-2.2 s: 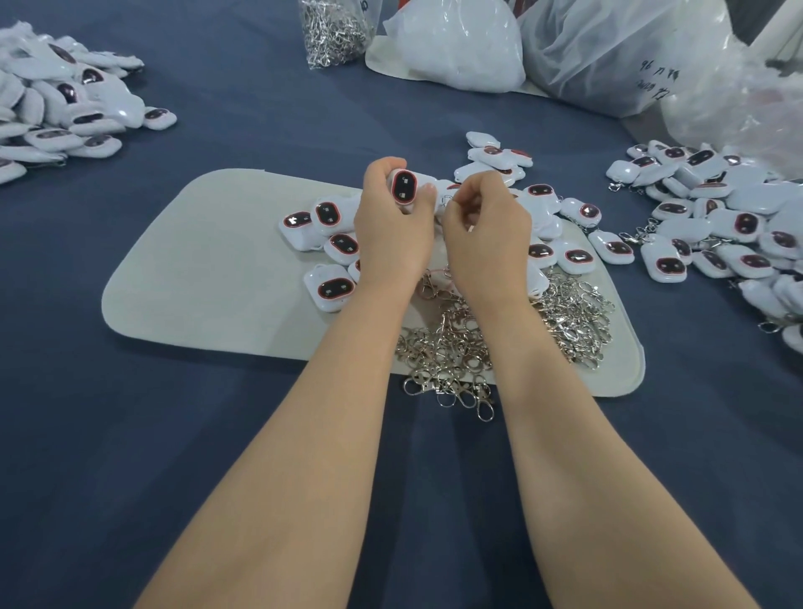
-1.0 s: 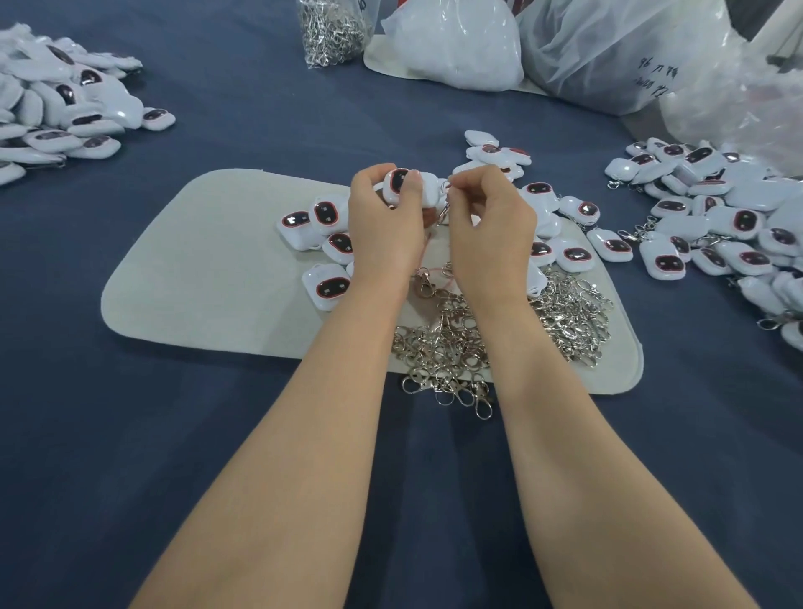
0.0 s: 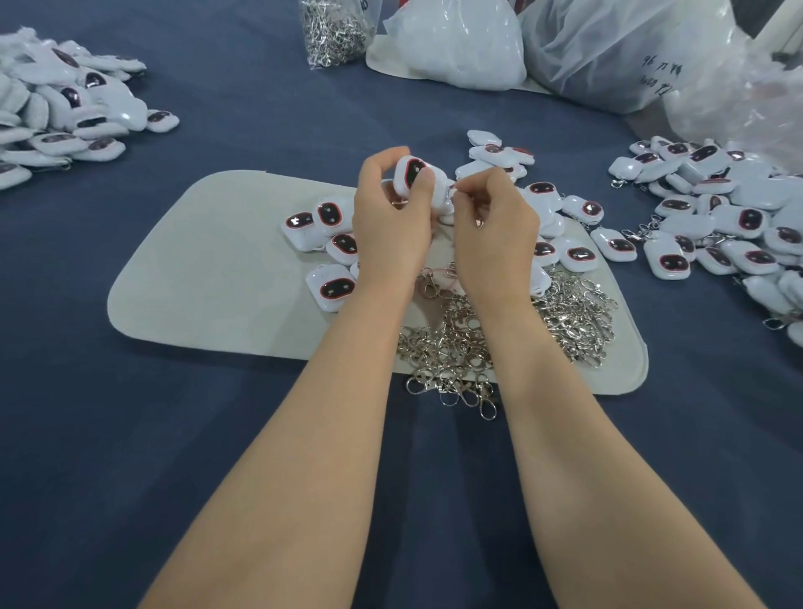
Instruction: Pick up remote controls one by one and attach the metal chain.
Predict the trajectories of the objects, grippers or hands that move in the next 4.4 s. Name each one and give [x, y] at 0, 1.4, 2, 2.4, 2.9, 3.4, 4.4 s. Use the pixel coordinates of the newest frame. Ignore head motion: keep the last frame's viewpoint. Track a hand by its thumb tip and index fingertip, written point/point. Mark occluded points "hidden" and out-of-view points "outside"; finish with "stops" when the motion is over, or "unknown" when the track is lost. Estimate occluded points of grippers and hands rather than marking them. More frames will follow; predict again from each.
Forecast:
white remote with red-rimmed black button panel: [422, 181] [421, 177] [425, 182] [423, 179] [424, 173] [437, 170] [443, 176]
silver metal chain with clasp: [450, 195] [452, 193] [457, 179] [454, 190] [443, 206] [445, 235] hidden
left hand: [423, 171]/[411, 152] [421, 169]/[411, 146] [416, 173]/[407, 176] [416, 171]/[410, 153] [424, 168]/[424, 136] [429, 173]/[427, 167] [443, 170]/[432, 161]
right hand: [465, 194]/[456, 192] [467, 192]/[453, 188] [466, 183]/[468, 172] [468, 193]/[462, 190] [452, 182]/[454, 168] [449, 182]/[445, 183] [446, 190]/[455, 191]

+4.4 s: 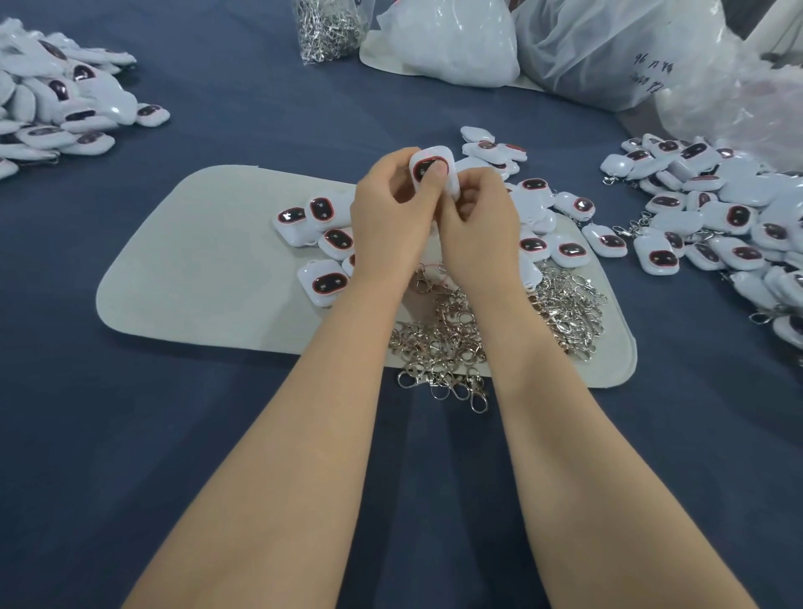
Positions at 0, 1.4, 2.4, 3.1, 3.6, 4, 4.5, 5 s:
white remote with red-rimmed black button panel: [434, 171] [602, 249] stops
white remote with red-rimmed black button panel: hidden [408, 176] [412, 179] [399, 180] [390, 175] [411, 171] [426, 180] [422, 179]
left hand: [434, 164]/[423, 156] [406, 182]/[406, 177] [414, 182]/[407, 168] [393, 188]/[397, 152] [382, 184]/[385, 152] [412, 183]/[430, 169] [456, 189]/[453, 187] [430, 183]/[441, 191]
right hand: [438, 185]/[446, 186] [454, 241]/[450, 221] [443, 243]/[447, 226] [463, 198]/[460, 187] [427, 246]/[425, 230] [471, 190]/[473, 175] [482, 200]/[471, 166] [467, 184]/[463, 170]

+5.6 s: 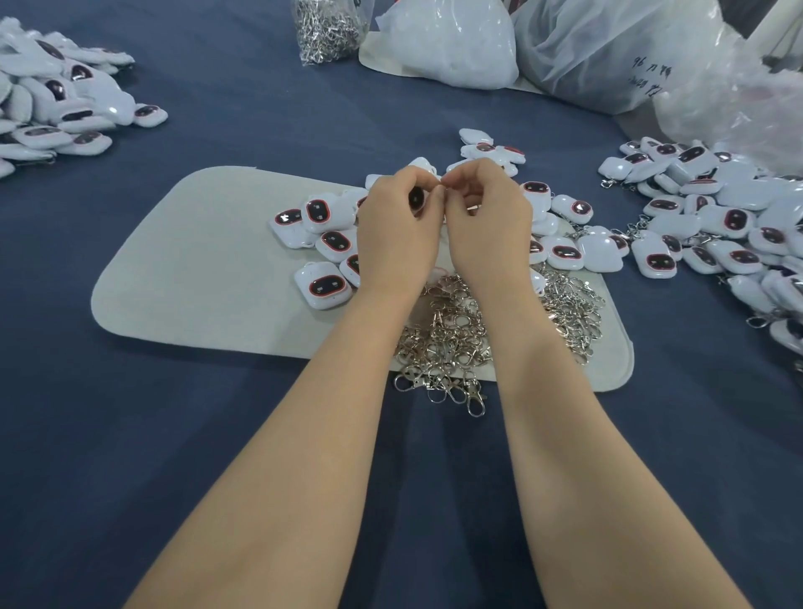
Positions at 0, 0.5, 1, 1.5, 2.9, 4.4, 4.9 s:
white remote with red-rimmed black button panel: [419, 181] [420, 181] [416, 178] [416, 177] [443, 194] [432, 188] [431, 195]
silver metal chain with clasp: [442, 186] [444, 194] [439, 190] [440, 188] [477, 198] [462, 202] [463, 201]
left hand: [435, 187]/[440, 192] [430, 187]/[439, 193] [424, 189]/[432, 189] [420, 187]/[430, 187] [448, 196]/[440, 168] [433, 185]/[432, 163] [443, 198]/[435, 173]
right hand: [457, 196]/[442, 183] [456, 197]/[449, 181] [446, 194]/[445, 190] [447, 195]/[449, 185] [486, 201]/[484, 193] [475, 208]/[465, 198] [470, 203]/[471, 196]

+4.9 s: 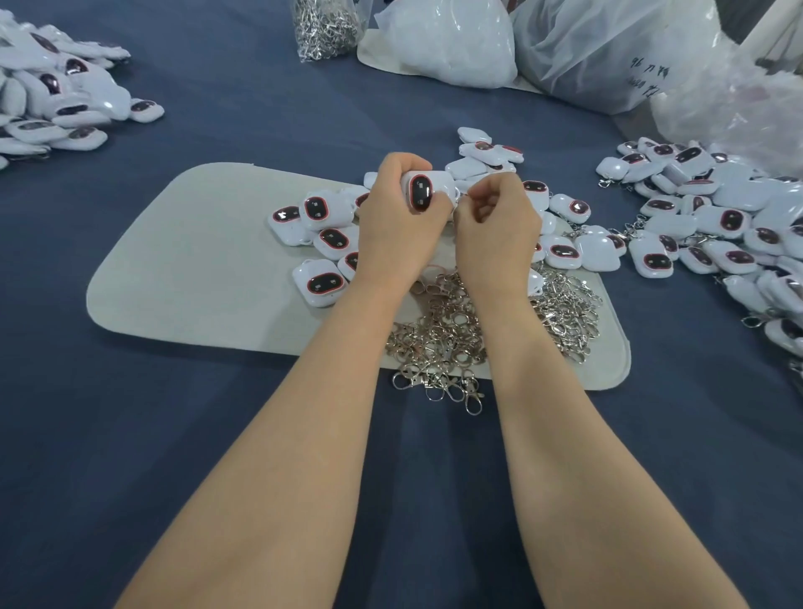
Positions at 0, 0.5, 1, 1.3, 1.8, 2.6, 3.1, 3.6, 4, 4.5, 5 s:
white remote with red-rimmed black button panel: [429, 192] [412, 174] [408, 171] [406, 169] [407, 169] [407, 169] [405, 169] [401, 170] [431, 186] stops
silver metal chain with clasp: [460, 198] [453, 188] [443, 185] [440, 185] [440, 185] [441, 186] [437, 187] [435, 188] [465, 192] [457, 196] [453, 191]
left hand: [440, 195]/[433, 171] [428, 188]/[446, 177] [432, 184]/[434, 189] [427, 181]/[428, 185] [426, 181]/[430, 185] [426, 181]/[427, 184] [422, 182]/[426, 185] [417, 186]/[424, 188] [435, 196]/[443, 147] [431, 197]/[425, 163] [427, 191]/[427, 154]
right hand: [468, 201]/[469, 193] [465, 196]/[467, 187] [453, 193]/[452, 183] [448, 193]/[447, 186] [446, 193]/[445, 184] [445, 191]/[449, 182] [444, 194]/[443, 186] [436, 198]/[442, 190] [476, 196]/[477, 188] [466, 201]/[460, 194] [459, 197]/[457, 188]

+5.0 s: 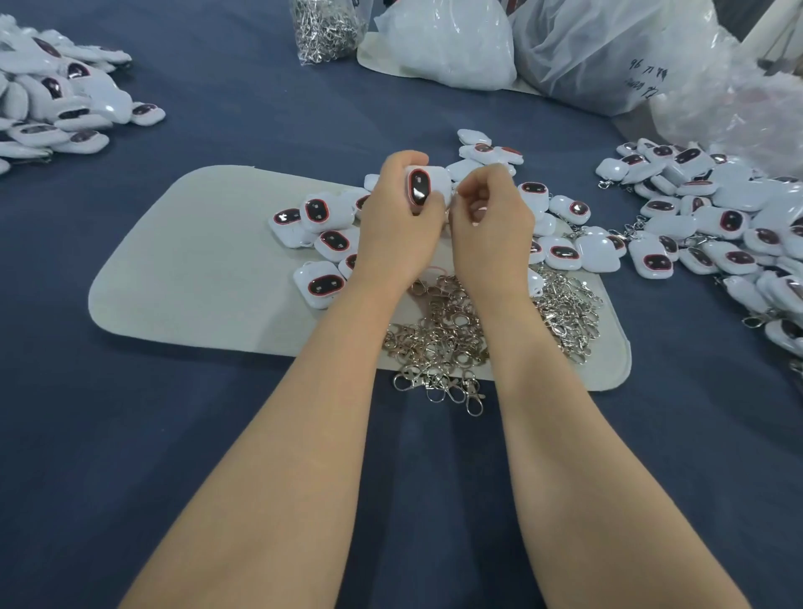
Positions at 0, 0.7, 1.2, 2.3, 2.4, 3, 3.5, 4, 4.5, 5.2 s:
white remote with red-rimmed black button panel: [427, 187] [427, 193] [419, 178] [419, 174] [422, 176] [410, 181] [423, 181] [425, 174] [427, 177] [416, 177]
silver metal chain with clasp: [453, 193] [452, 184] [447, 194] [441, 197] [442, 199] [441, 192] [451, 200] [456, 189] [442, 207] [446, 201]
left hand: [428, 193]/[427, 156] [421, 190]/[422, 194] [419, 173]/[419, 145] [416, 175]/[425, 141] [419, 175]/[427, 140] [400, 180]/[395, 165] [414, 174]/[402, 170] [412, 175]/[412, 161] [422, 176]/[422, 143] [402, 171]/[398, 172]
right hand: [459, 199]/[457, 189] [461, 181]/[455, 177] [461, 196]/[449, 194] [458, 200]/[445, 196] [455, 202]/[446, 192] [446, 186]/[447, 175] [464, 182]/[464, 175] [468, 177]/[464, 174] [455, 201]/[446, 207] [456, 182]/[456, 177]

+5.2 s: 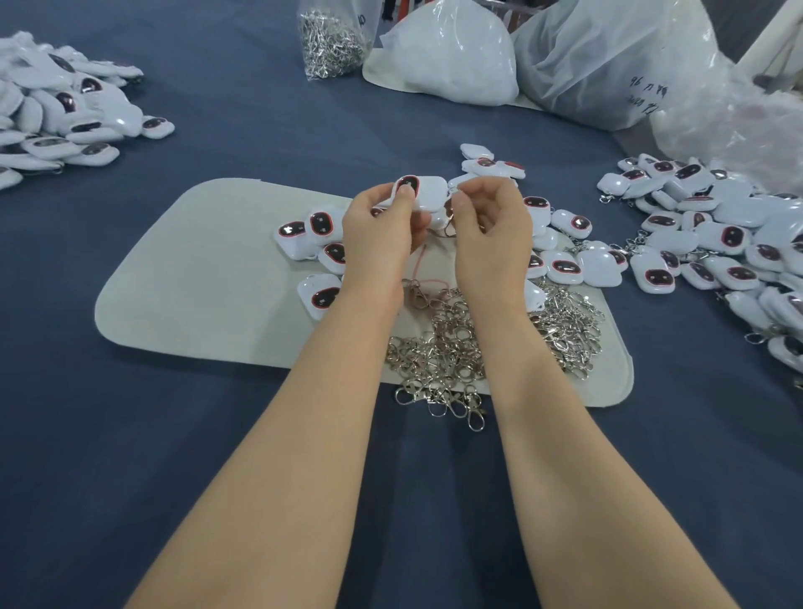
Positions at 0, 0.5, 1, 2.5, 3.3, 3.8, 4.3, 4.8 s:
white remote with red-rimmed black button panel: [420, 193] [427, 179] [591, 188] [619, 230] stops
white remote with red-rimmed black button panel: hidden hidden hidden [398, 184] [424, 197] [411, 192] stops
silver metal chain with clasp: [449, 216] [444, 223] [542, 155] hidden hidden hidden hidden hidden
silver metal chain with clasp: hidden hidden hidden [419, 291] [457, 203] [439, 205] stops
left hand: [406, 187]/[402, 187] [420, 178]/[424, 164] [382, 163]/[390, 157] [399, 189]/[380, 182] [450, 197]/[452, 212] [426, 196]/[436, 205] [429, 190]/[440, 201] [429, 205]/[439, 208]
right hand: [460, 198]/[459, 193] [458, 208]/[449, 202] [564, 198]/[545, 189] [423, 277]/[417, 277] [467, 194]/[470, 182] [443, 211]/[436, 197] [444, 205]/[448, 202] [452, 206]/[448, 190]

